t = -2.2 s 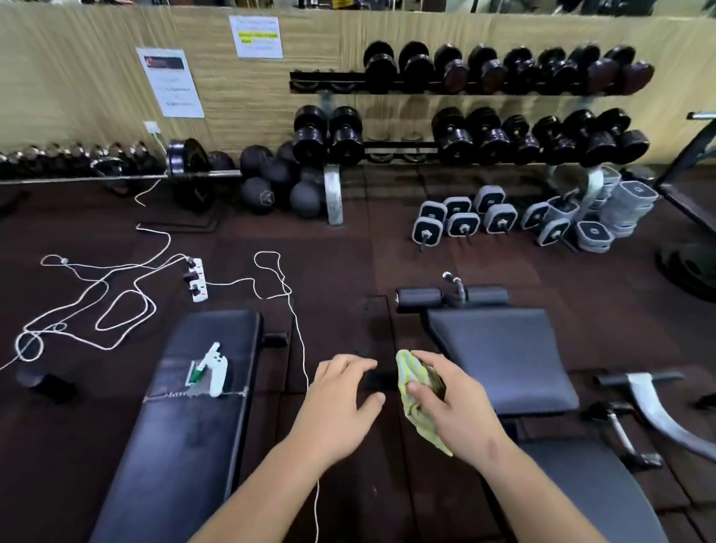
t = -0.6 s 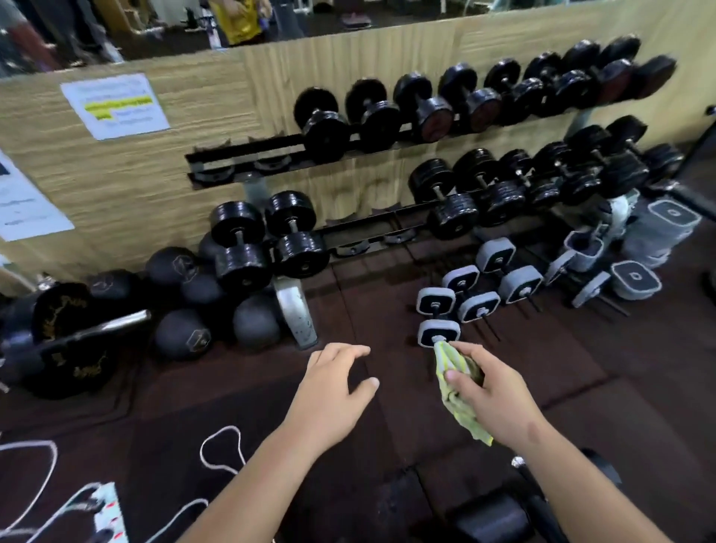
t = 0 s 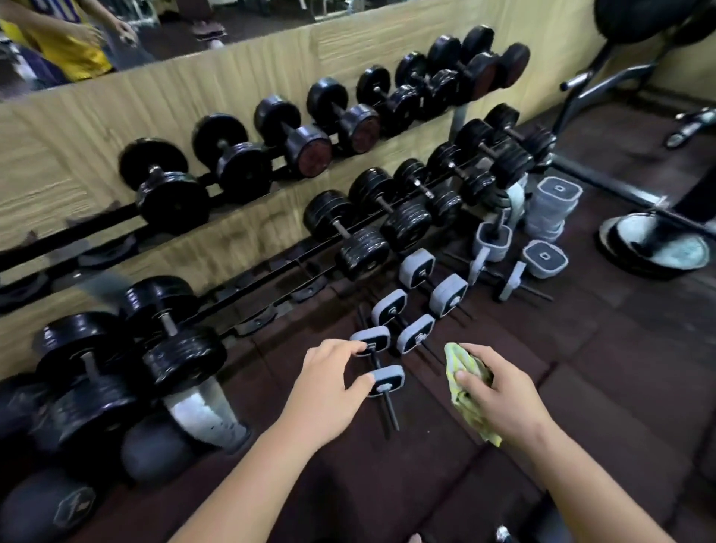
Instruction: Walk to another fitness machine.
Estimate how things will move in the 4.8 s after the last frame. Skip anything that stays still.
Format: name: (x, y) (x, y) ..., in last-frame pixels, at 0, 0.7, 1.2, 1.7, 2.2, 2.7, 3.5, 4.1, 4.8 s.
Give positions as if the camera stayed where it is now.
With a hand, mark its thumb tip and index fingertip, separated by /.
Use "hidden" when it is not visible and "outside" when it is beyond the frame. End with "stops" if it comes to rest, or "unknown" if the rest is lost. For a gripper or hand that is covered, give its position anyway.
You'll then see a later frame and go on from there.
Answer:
green and yellow striped rag: (467, 390) (506, 272) (583, 262) outside outside outside outside outside outside
left hand: (375, 365)/(373, 336) (457, 226)/(467, 215) (552, 205)/(563, 196) (684, 182)/(696, 175) outside outside outside outside outside
right hand: (463, 374)/(458, 349) (509, 264)/(517, 247) (589, 255)/(603, 240) outside outside outside outside outside outside

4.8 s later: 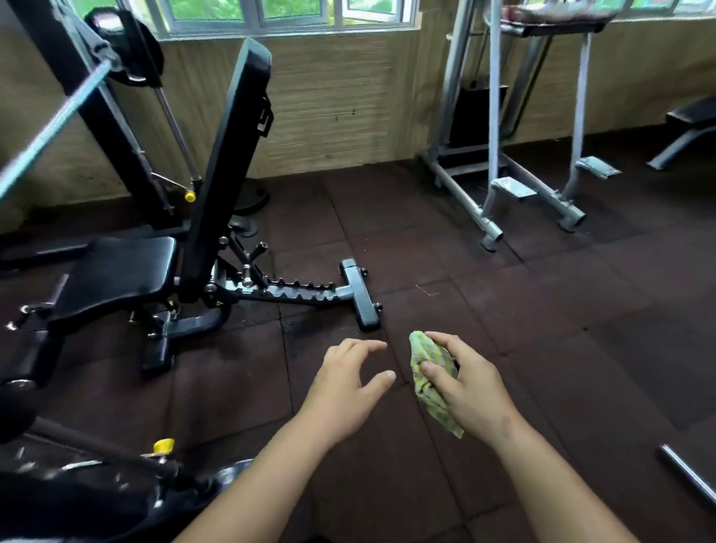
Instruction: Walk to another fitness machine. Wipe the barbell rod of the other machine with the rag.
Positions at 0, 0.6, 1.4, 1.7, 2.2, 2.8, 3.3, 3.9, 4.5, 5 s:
green and yellow striped rag: (431, 378) (340, 229) (198, 156) (115, 143) outside outside outside outside outside outside
left hand: (391, 365)/(387, 338) (316, 228)/(311, 215) (179, 160)/(164, 152) (102, 155)/(81, 148) outside outside outside outside outside outside
right hand: (422, 362)/(419, 334) (333, 224)/(329, 207) (188, 153)/(174, 142) (106, 140)/(87, 128) outside (4, 186)/outside outside outside outside outside

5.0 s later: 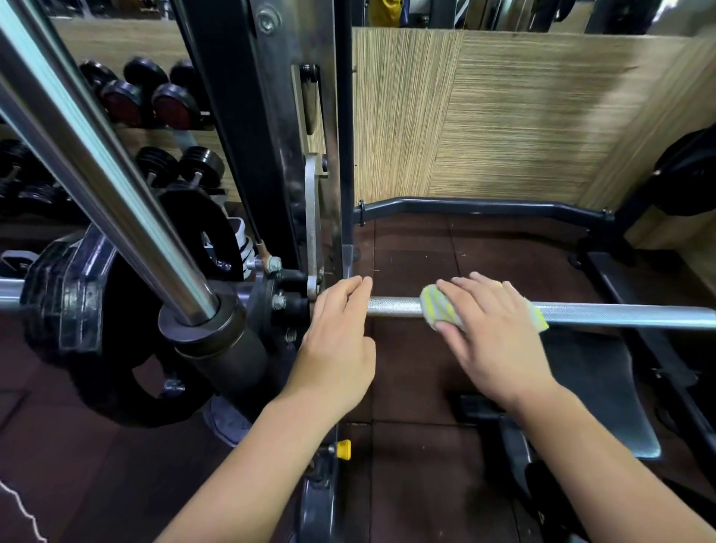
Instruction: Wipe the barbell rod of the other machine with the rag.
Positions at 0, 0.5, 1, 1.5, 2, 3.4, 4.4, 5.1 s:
green and yellow striped rag: (439, 307) (477, 304) (574, 309) (673, 311) outside outside outside outside
left hand: (351, 332)/(366, 272) (393, 318)/(408, 281) (516, 317)/(511, 286) (595, 326)/(575, 305) (658, 323)/(654, 292) outside outside outside
right hand: (433, 320)/(438, 285) (479, 316)/(485, 281) (584, 309)/(587, 286) (681, 315)/(680, 292) outside outside outside outside

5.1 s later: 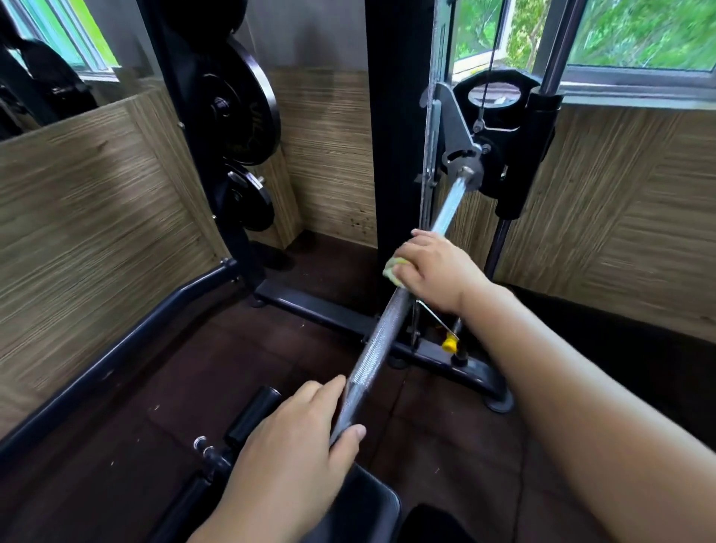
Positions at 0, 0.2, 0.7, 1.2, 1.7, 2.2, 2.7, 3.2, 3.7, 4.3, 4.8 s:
green and yellow striped rag: (395, 271) (354, 352) (374, 330) (353, 360) (282, 496) outside hidden hidden hidden hidden hidden
left hand: (368, 411)/(348, 351) (368, 412)/(351, 356) (368, 421)/(346, 355) (340, 473)/(311, 395) outside unknown
right hand: (396, 262)/(398, 267) (359, 352)/(347, 338) (379, 338)/(372, 306) (355, 356)/(341, 343) (279, 507)/(270, 481) outside unknown

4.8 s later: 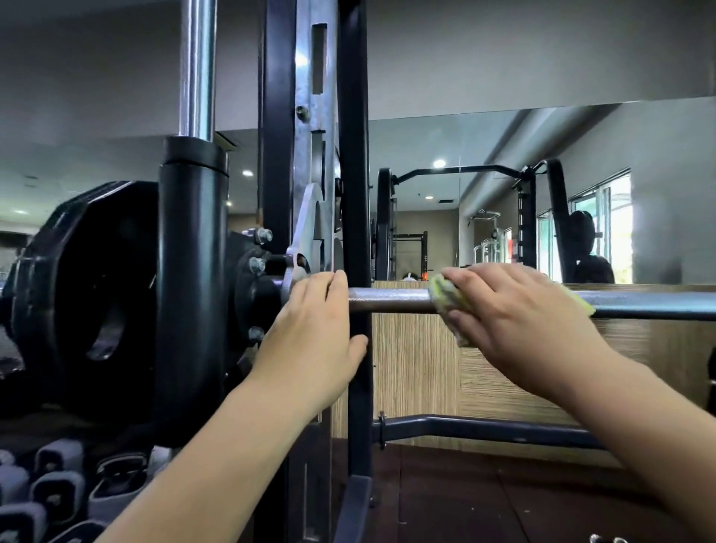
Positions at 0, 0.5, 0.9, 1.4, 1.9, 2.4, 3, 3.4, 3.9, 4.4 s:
green and yellow striped rag: (446, 299) (409, 295) (499, 294) (642, 302) outside (672, 295) (502, 236) (489, 203) (374, 114) outside
left hand: (370, 323)/(343, 258) (380, 323)/(363, 266) (510, 317)/(497, 278) (599, 309)/(584, 271) (639, 313)/(618, 276) (576, 312)/(557, 278) (513, 235)/(482, 248) (483, 179)/(447, 198) (355, 84)/(327, 116) outside
right hand: (458, 310)/(460, 279) (434, 314)/(433, 276) (518, 309)/(515, 276) (651, 298)/(642, 280) outside (690, 276)/(681, 284) (508, 227)/(509, 242) (489, 179)/(484, 209) (365, 84)/(363, 130) outside

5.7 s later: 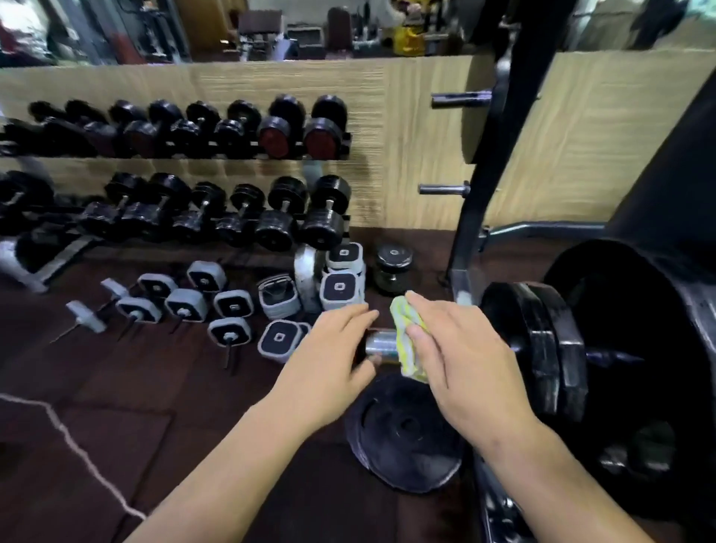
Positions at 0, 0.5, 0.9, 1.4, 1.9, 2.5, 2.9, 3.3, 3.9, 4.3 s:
green and yellow striped rag: (407, 338) (423, 339) (421, 334) (381, 330) (393, 345) (374, 340) (374, 338) (399, 342) (344, 323) (224, 306)
left hand: (380, 357)/(379, 311) (371, 358)/(384, 312) (368, 358)/(379, 310) (365, 357)/(375, 313) (364, 359)/(379, 312) (359, 360)/(379, 312) (360, 360)/(379, 314) (363, 360)/(377, 311) (321, 341)/(319, 290) (208, 321)/(200, 281)
right hand: (416, 329)/(408, 297) (432, 333)/(453, 308) (431, 323)/(442, 331) (376, 313)/(389, 318) (394, 357)/(406, 322) (368, 354)/(390, 322) (371, 342)/(397, 310) (394, 339)/(414, 317) (341, 312)/(349, 297) (217, 294)/(224, 282)

